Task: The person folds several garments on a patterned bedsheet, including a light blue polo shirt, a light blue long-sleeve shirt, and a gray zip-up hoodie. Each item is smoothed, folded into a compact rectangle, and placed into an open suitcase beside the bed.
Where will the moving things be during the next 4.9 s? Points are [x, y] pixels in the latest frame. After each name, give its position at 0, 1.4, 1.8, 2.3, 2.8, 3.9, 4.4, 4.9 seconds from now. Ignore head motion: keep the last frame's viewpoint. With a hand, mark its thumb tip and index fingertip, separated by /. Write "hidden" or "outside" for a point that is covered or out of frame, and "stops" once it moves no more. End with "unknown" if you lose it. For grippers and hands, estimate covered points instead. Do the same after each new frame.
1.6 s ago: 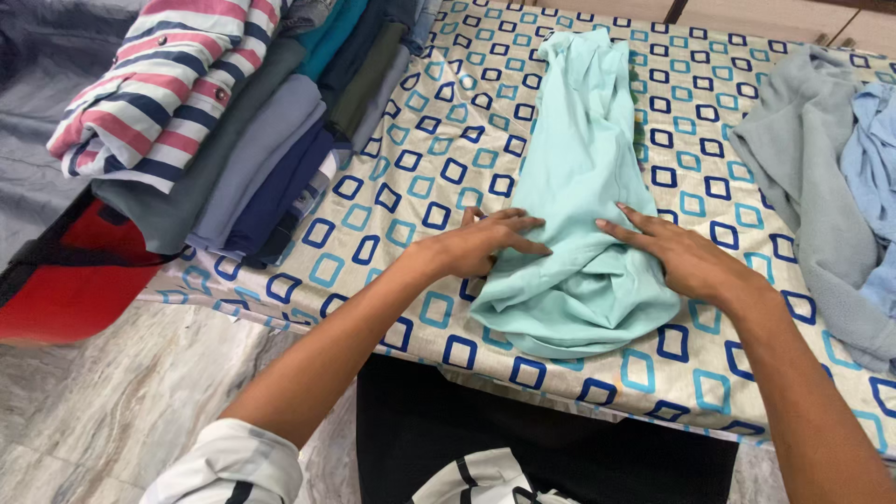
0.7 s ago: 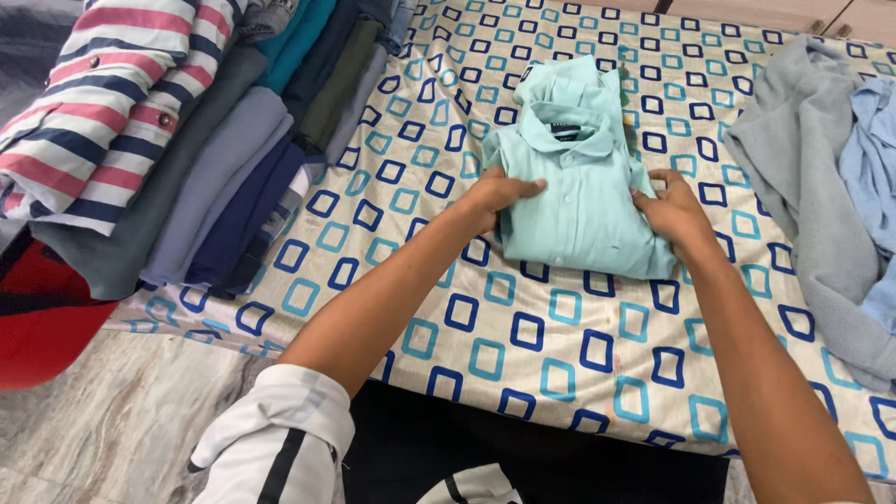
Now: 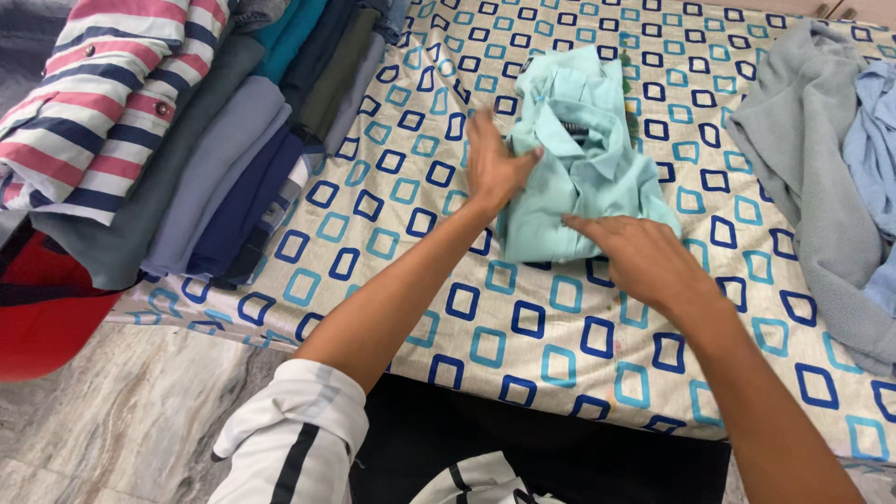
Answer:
mint green collared shirt: [581, 168] [557, 178] [414, 171] outside outside outside stops
light blue T-shirt: [874, 154] hidden hidden hidden hidden [875, 224] outside [568, 168]
left hand: [548, 156]/[523, 146] [540, 172]/[489, 156] [365, 135]/[332, 97] outside outside [652, 146]/[652, 122] [731, 197]/[750, 93] [605, 98]/[616, 36]
right hand: [620, 250]/[563, 217] [566, 142]/[564, 141] [429, 163]/[479, 105] outside outside [853, 188]/outside [895, 132]/outside [613, 237]/[649, 145]

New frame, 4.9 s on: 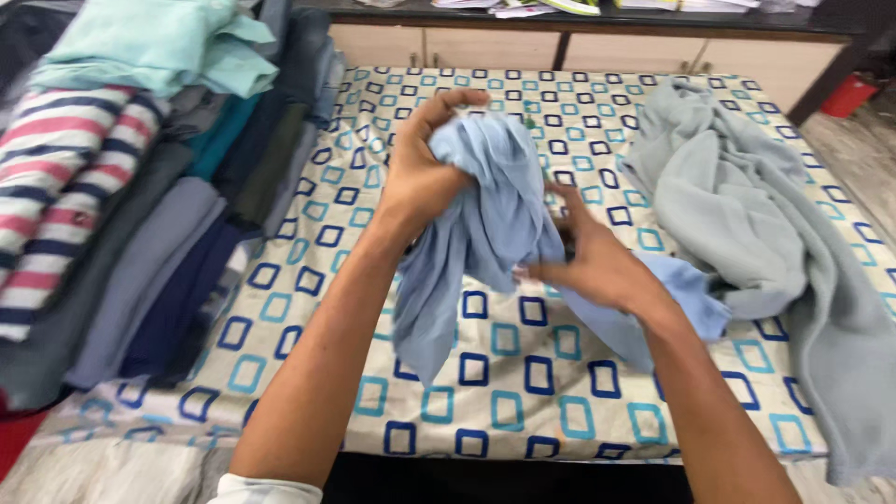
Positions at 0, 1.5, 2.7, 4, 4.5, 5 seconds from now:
light blue T-shirt: [483, 217] [503, 224] [436, 296] outside [455, 165] [444, 216]
left hand: [485, 161]/[481, 112] [237, 202]/[244, 156] [402, 241]/[390, 215] [295, 55]/[266, 24] [314, 235]/[320, 221] [273, 335]/[295, 321]
right hand: [522, 273]/[538, 191] [705, 172]/[705, 144] [486, 327]/[478, 235] outside [666, 209]/[614, 183] [688, 305]/[642, 286]

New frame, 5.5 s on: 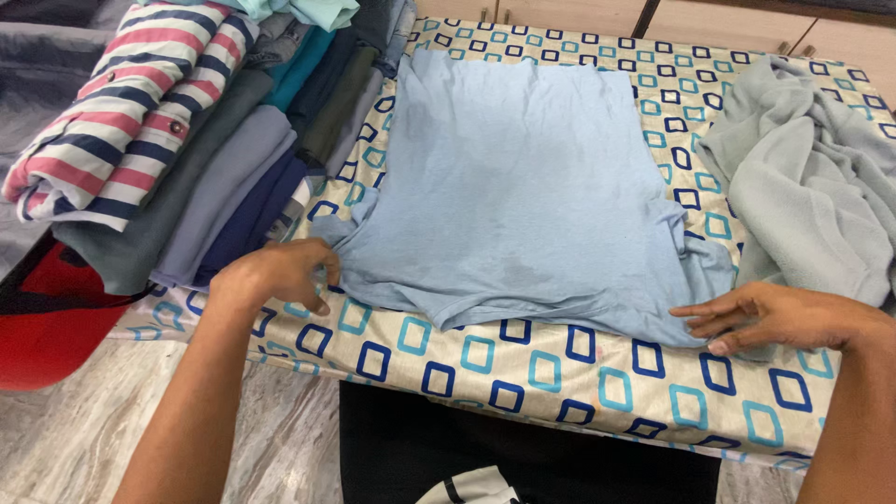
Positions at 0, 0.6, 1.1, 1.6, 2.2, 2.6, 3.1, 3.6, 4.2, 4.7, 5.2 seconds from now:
light blue T-shirt: [521, 196] [520, 193] [518, 193] [510, 182] [483, 182] [483, 184] [476, 180] [455, 158] [473, 171] [471, 172] [471, 198]
left hand: [319, 307]/[332, 279] [698, 306]/[707, 274] [742, 300]/[730, 286] [672, 250]/[638, 259] [550, 195]/[541, 176] [573, 211]/[564, 203] [532, 217]/[532, 214] [505, 204]/[513, 189] [558, 169]/[555, 173] [545, 181]/[537, 172] [411, 182]/[375, 147]
right hand: [710, 349]/[690, 319] [667, 167]/[668, 162] [643, 119]/[661, 117] [616, 49]/[621, 49] [567, 98]/[532, 71] [557, 67]/[529, 53] [535, 74]/[511, 50] [520, 97]/[523, 135] [574, 234]/[596, 203] [581, 253]/[623, 223] [484, 126]/[474, 128]

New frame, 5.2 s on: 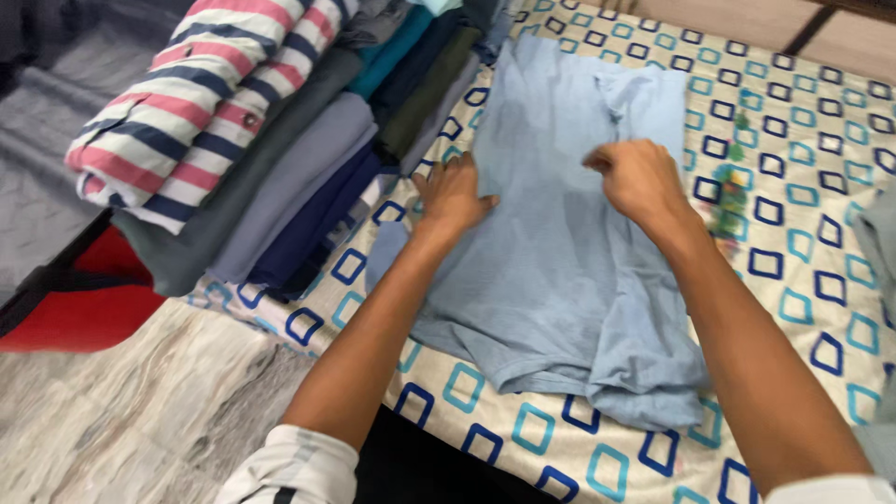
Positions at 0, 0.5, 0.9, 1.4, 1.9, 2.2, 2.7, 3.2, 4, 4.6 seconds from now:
light blue T-shirt: [560, 238] [561, 206] [556, 200] [606, 205] [616, 214] [629, 229] [607, 232] [602, 227] [605, 256] [593, 270]
left hand: [497, 203]/[467, 155] [483, 179]/[466, 169] [499, 201]/[469, 160] [520, 231]/[515, 177] [621, 357]/[661, 326] [593, 270]/[588, 225] [533, 269]/[518, 251] [528, 321]/[516, 246] [497, 375]/[526, 313] [478, 374]/[499, 347]
right hand: [599, 163]/[585, 160] [502, 102]/[487, 93] [502, 78]/[507, 60] [626, 56]/[632, 43] [629, 93]/[658, 58] [623, 95]/[613, 76] [586, 96]/[570, 92] [567, 137]/[567, 107] [661, 268]/[674, 248] [654, 316]/[659, 299]

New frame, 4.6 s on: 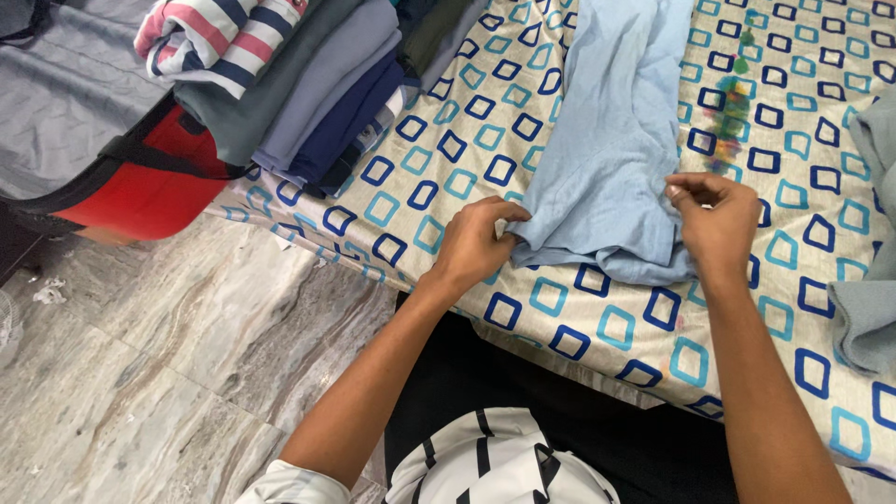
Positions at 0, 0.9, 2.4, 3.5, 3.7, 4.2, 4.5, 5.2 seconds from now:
light blue T-shirt: [613, 147] [620, 133] [618, 122] [626, 132] [629, 138] [628, 166] [642, 151] [637, 149]
left hand: [509, 241]/[529, 213] [674, 229]/[661, 223] [631, 199]/[627, 180] [505, 238]/[557, 197] [507, 225]/[567, 194] [538, 254]/[574, 243] [576, 166]/[573, 143] [593, 164]/[552, 123]
right hand: [668, 191]/[672, 177] [674, 134]/[688, 118] [652, 171]/[597, 146] [695, 211]/[684, 177] [708, 241]/[666, 197] [721, 305]/[675, 281] [722, 181]/[715, 173] [697, 191]/[723, 148]

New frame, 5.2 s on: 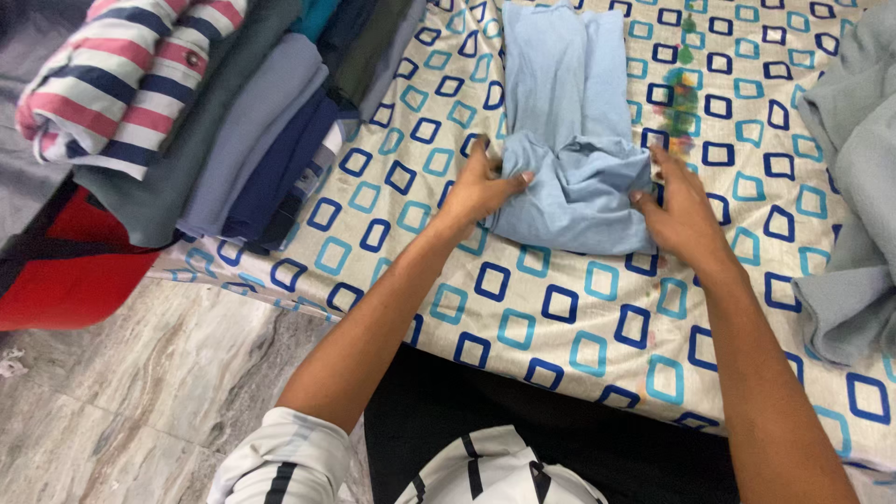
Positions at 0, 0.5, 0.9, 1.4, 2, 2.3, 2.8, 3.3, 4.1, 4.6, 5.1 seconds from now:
light blue T-shirt: [571, 154] [571, 160] [584, 197] [573, 178] [586, 203] [572, 183] [576, 180] [560, 193] [338, 39] outside outside
left hand: [528, 176]/[485, 137] [514, 238]/[547, 205] [546, 202]/[552, 172] [540, 263]/[573, 205] [561, 196]/[567, 167] [556, 127]/[527, 95] [543, 164]/[520, 112] [502, 188]/[461, 175] [321, 20]/outside outside outside
right hand: [636, 189]/[655, 143] [626, 232]/[592, 201] [671, 214]/[671, 190] [626, 225]/[609, 193] [642, 217]/[637, 192] [611, 157]/[612, 129] [564, 176]/[575, 124] [565, 171]/[585, 155] [363, 22]/outside outside outside

